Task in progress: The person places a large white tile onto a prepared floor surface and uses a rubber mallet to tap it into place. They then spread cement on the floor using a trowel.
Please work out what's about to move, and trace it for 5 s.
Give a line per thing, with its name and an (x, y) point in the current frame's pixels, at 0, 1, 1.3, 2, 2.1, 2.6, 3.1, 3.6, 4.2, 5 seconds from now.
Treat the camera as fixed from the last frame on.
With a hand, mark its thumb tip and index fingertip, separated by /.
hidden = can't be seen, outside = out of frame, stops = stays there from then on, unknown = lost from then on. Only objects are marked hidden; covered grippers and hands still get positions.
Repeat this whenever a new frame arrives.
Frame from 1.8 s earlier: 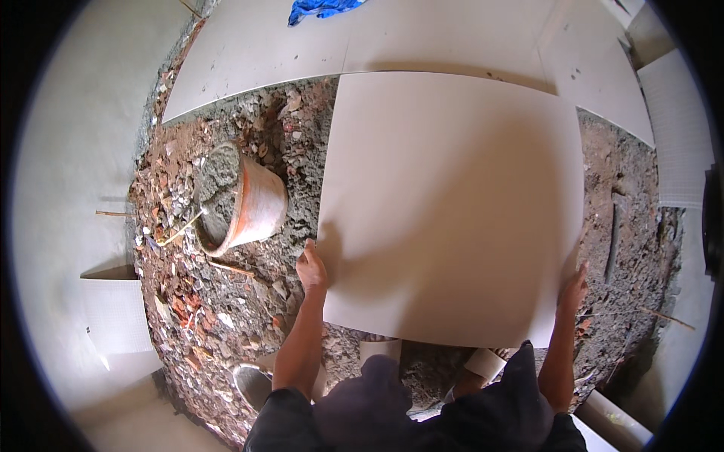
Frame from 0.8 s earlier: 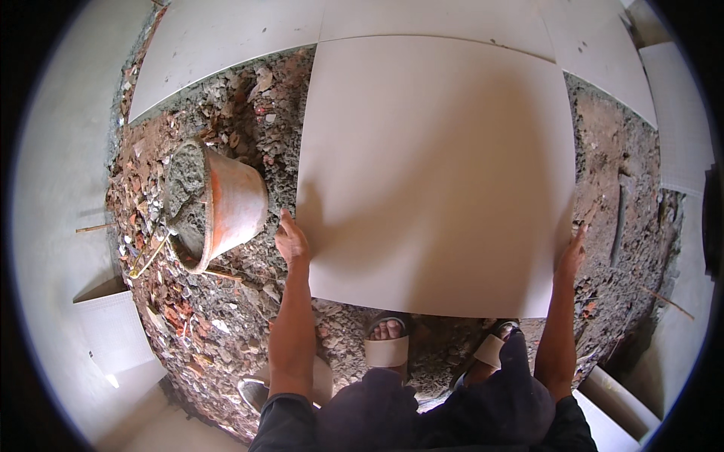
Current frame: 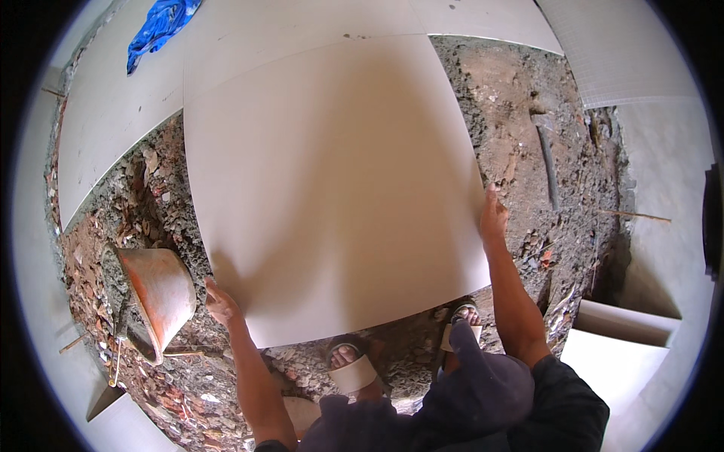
rubber mallet with wooden handle: hidden hidden hidden hidden hidden hidden hidden (517, 360) (522, 353) (444, 166)
right hand: (491, 185)/(480, 204) (386, 137)/(402, 104) (359, 95)/(379, 63) unknown

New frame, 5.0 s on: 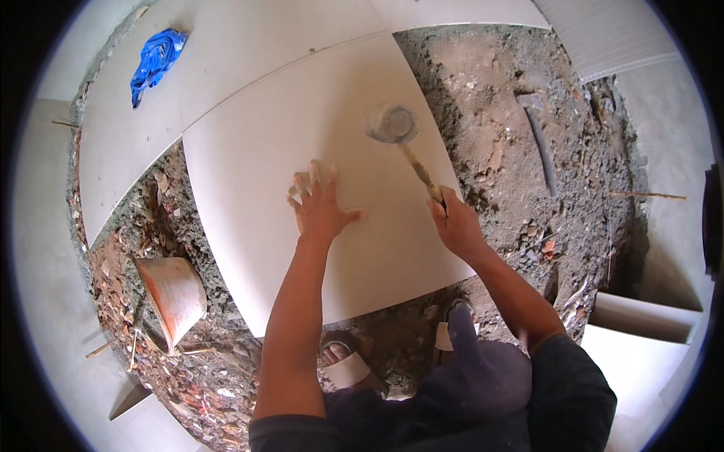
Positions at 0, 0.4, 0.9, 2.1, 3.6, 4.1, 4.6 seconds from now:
rubber mallet with wooden handle: (412, 158) (388, 130) (394, 109) (401, 87) (278, 110) (263, 116) (384, 139)
right hand: (432, 201)/(439, 191) (411, 176)/(422, 173) (416, 153)/(421, 162) (410, 143)/(426, 144) (318, 149)/(336, 146) (304, 151)/(324, 148) (410, 180)/(425, 183)

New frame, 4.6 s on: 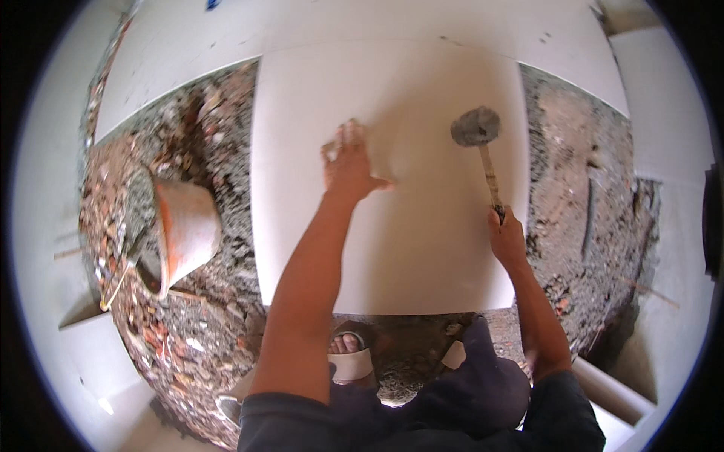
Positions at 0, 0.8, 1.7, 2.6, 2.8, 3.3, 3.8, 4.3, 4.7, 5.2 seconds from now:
rubber mallet with wooden handle: (486, 162) (509, 159) (528, 230) (485, 254) (445, 241) (438, 209) (350, 230) (316, 157) (350, 197) (378, 237)
left hand: (388, 187)/(357, 127) (436, 184)/(430, 129) (402, 223)/(402, 170) (334, 240)/(324, 185) (313, 243)/(302, 188) (291, 254)/(279, 206) (298, 257)/(286, 208) (299, 263)/(287, 212) (297, 259)/(282, 210) (292, 261)/(279, 211)
right hand: (490, 208)/(498, 215) (507, 204)/(515, 214) (517, 274)/(522, 274) (475, 298)/(482, 289) (455, 289)/(467, 282) (468, 270)/(478, 251) (371, 270)/(385, 264) (336, 194)/(356, 193) (376, 249)/(395, 243) (411, 275)/(427, 266)

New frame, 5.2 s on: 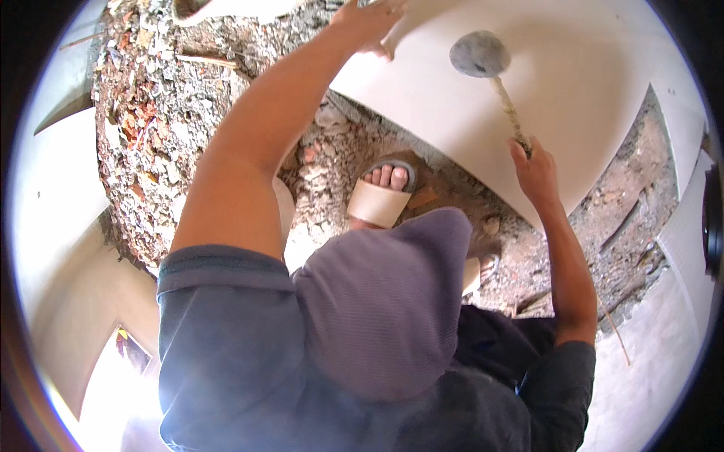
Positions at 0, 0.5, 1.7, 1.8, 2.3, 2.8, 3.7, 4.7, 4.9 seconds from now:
rubber mallet with wooden handle: (499, 88) (537, 166) (534, 204) (547, 198) (611, 148) (651, 136) (619, 153) (558, 190) (548, 198)
left hand: (382, 58)/(403, 6) (436, 107)/(458, 44) (485, 147)/(523, 100) (488, 147)/(525, 100) (505, 141)/(535, 97) unknown
right hand: (511, 141)/(523, 145) (525, 206)/(528, 205) (520, 238)/(512, 235) (523, 235)/(520, 237) (581, 190)/(576, 193) (619, 167)/(607, 170) (590, 186)/(582, 191) (531, 233)/(527, 236) (525, 236)/(520, 240)

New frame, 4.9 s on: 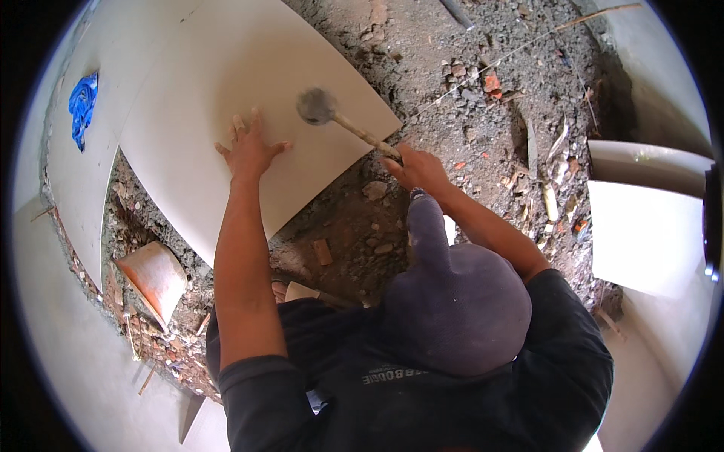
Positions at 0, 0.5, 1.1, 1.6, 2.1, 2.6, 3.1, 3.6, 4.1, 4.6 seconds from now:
rubber mallet with wooden handle: (345, 123) (315, 91) (308, 132) (339, 136) (384, 133) (317, 92) (287, 15) (290, 27) (283, 40) outside
right hand: (381, 161)/(400, 158) (361, 149)/(374, 137) (356, 174)/(365, 161) (372, 164)/(381, 153) (387, 161)/(396, 151) (361, 134)/(375, 124) (299, 76)/(314, 71) (315, 74)/(328, 70) (314, 55)/(334, 51) (287, 31)/(305, 35)

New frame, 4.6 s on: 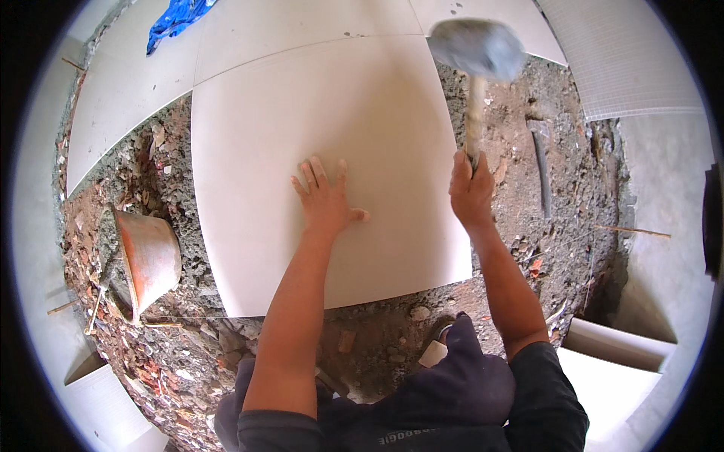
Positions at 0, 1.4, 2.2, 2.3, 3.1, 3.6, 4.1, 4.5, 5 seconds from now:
rubber mallet with wooden handle: (476, 96) (428, 87) (339, 121) (338, 138) (232, 243) (252, 268) (301, 216) (308, 209) (338, 198)
left hand: (364, 218)/(340, 159) (365, 210)/(344, 154) (334, 240)/(272, 232) (337, 262)/(276, 257) (340, 271)/(280, 268) (341, 271)/(282, 266) (273, 294)/(242, 300) (252, 311)/(245, 310) (257, 315)/(258, 318)
right hand: (454, 155)/(454, 163) (439, 156)/(445, 161) (393, 195)/(398, 186) (374, 208)/(377, 196) (281, 261)/(299, 245) (282, 273)/(299, 256) (338, 238)/(356, 226) (351, 230)/(375, 217) (375, 225)/(388, 211)

